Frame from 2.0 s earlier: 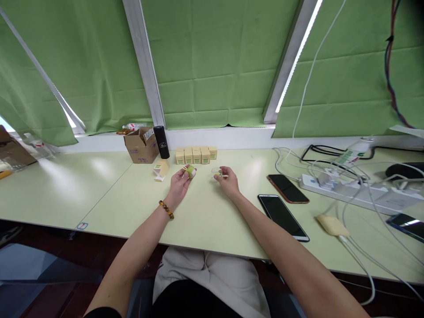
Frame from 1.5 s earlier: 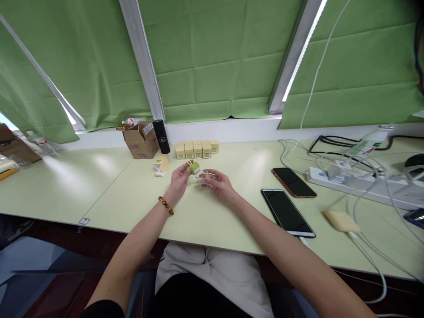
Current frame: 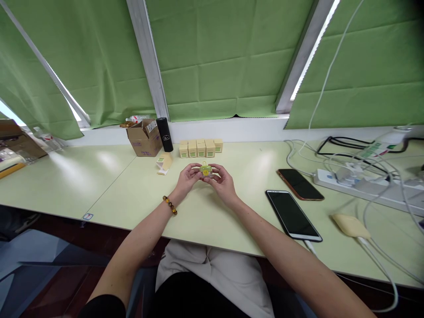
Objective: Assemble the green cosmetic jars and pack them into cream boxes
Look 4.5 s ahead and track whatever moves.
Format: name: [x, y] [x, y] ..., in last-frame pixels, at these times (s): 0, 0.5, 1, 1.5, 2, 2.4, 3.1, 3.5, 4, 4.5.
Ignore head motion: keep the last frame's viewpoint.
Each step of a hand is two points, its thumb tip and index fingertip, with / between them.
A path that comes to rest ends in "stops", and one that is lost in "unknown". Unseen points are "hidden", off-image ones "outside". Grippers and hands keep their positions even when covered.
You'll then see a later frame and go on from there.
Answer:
green jar insert with lid: [206, 170] [207, 171] [209, 170] [205, 174] [199, 177] [204, 178] stops
clear jar base: [206, 175] [205, 176] [209, 176] [210, 177] [200, 180] [203, 183] stops
small cream box: [165, 162] [165, 162] [165, 162] [165, 162] [165, 162] [165, 162] [163, 161] [192, 148] [208, 165] [204, 168]
left hand: [203, 172]/[201, 166] [206, 175]/[201, 171] [205, 175]/[204, 164] [208, 181]/[206, 170] [207, 184]/[198, 174] [190, 168]/[183, 162] [169, 165]/[161, 163] [196, 160]/[186, 152] [200, 166]/[201, 157] [204, 176]/[198, 161]
right hand: [204, 178]/[209, 166] [201, 180]/[206, 166] [214, 173]/[211, 170] [212, 170]/[212, 173] [207, 187]/[204, 175] [211, 185]/[210, 172] [220, 185]/[215, 170] [212, 174]/[210, 161] [218, 169]/[215, 159] [215, 177]/[225, 164]

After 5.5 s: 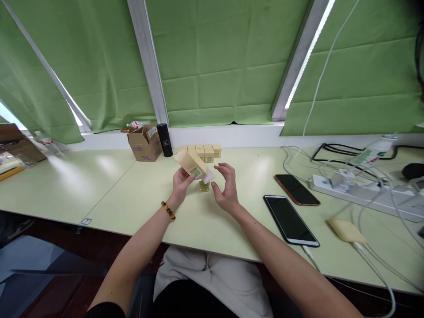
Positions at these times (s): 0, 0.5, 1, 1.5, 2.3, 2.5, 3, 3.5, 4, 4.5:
small cream box: [195, 165] [202, 171] [206, 170] [207, 172] [207, 175] [208, 174] [206, 173] stops
left hand: [195, 174]/[194, 166] [199, 174]/[192, 163] [202, 181]/[201, 168] [204, 179]/[202, 168] [205, 179]/[204, 169] [202, 182]/[204, 166] [205, 182]/[203, 166] [201, 176]/[199, 168] stops
right hand: [213, 181]/[216, 168] [210, 182]/[204, 171] [210, 179]/[208, 168] [210, 178]/[208, 167] [209, 176]/[209, 169] [211, 174]/[211, 167] [210, 177]/[209, 167] [208, 181]/[207, 168] stops

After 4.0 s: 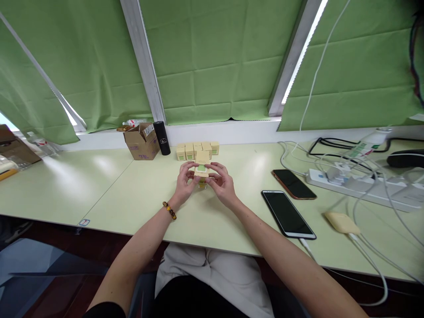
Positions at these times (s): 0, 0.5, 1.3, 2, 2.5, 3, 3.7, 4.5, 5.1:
green jar insert with lid: [202, 183] [202, 183] [202, 183] [203, 180] [212, 178] [217, 164] [209, 169] [205, 177] [204, 182]
clear jar base: [202, 187] [202, 187] [202, 187] [202, 184] [211, 182] [211, 166] [207, 174] [205, 182] hidden
small cream box: [201, 170] [202, 170] [195, 163] [189, 170] [198, 180] [200, 181] [205, 186] stops
left hand: [201, 176]/[199, 167] [201, 175]/[198, 168] [198, 173]/[191, 160] [189, 175]/[185, 166] [195, 177]/[189, 167] [198, 174]/[198, 168] [198, 178]/[202, 170] [195, 181]/[203, 170] [196, 181]/[203, 171]
right hand: [206, 177]/[205, 166] [205, 176]/[205, 167] [207, 180]/[212, 159] [204, 186]/[204, 172] [215, 182]/[212, 174] [216, 169]/[218, 160] [209, 175]/[213, 164] [208, 183]/[205, 176] [206, 179]/[205, 180]

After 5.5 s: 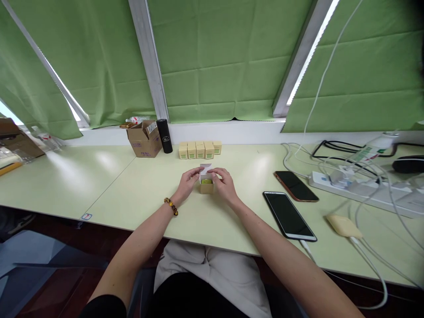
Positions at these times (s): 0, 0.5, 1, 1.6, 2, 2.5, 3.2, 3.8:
small cream box: [207, 186] [207, 186] [207, 186] [207, 186] [207, 186] [207, 185] [209, 178] [208, 178]
left hand: [200, 174]/[205, 169] [203, 178]/[199, 170] [203, 178]/[204, 174] [201, 177]/[202, 176] [203, 181]/[204, 181] [203, 183]/[203, 186] [192, 180]/[198, 172] [197, 179]/[199, 172]
right hand: [212, 174]/[208, 173] [212, 176]/[215, 168] [210, 178]/[210, 172] [212, 179]/[210, 180] [212, 180]/[211, 183] [211, 184]/[212, 188] [225, 179]/[223, 173] [213, 183]/[217, 166]

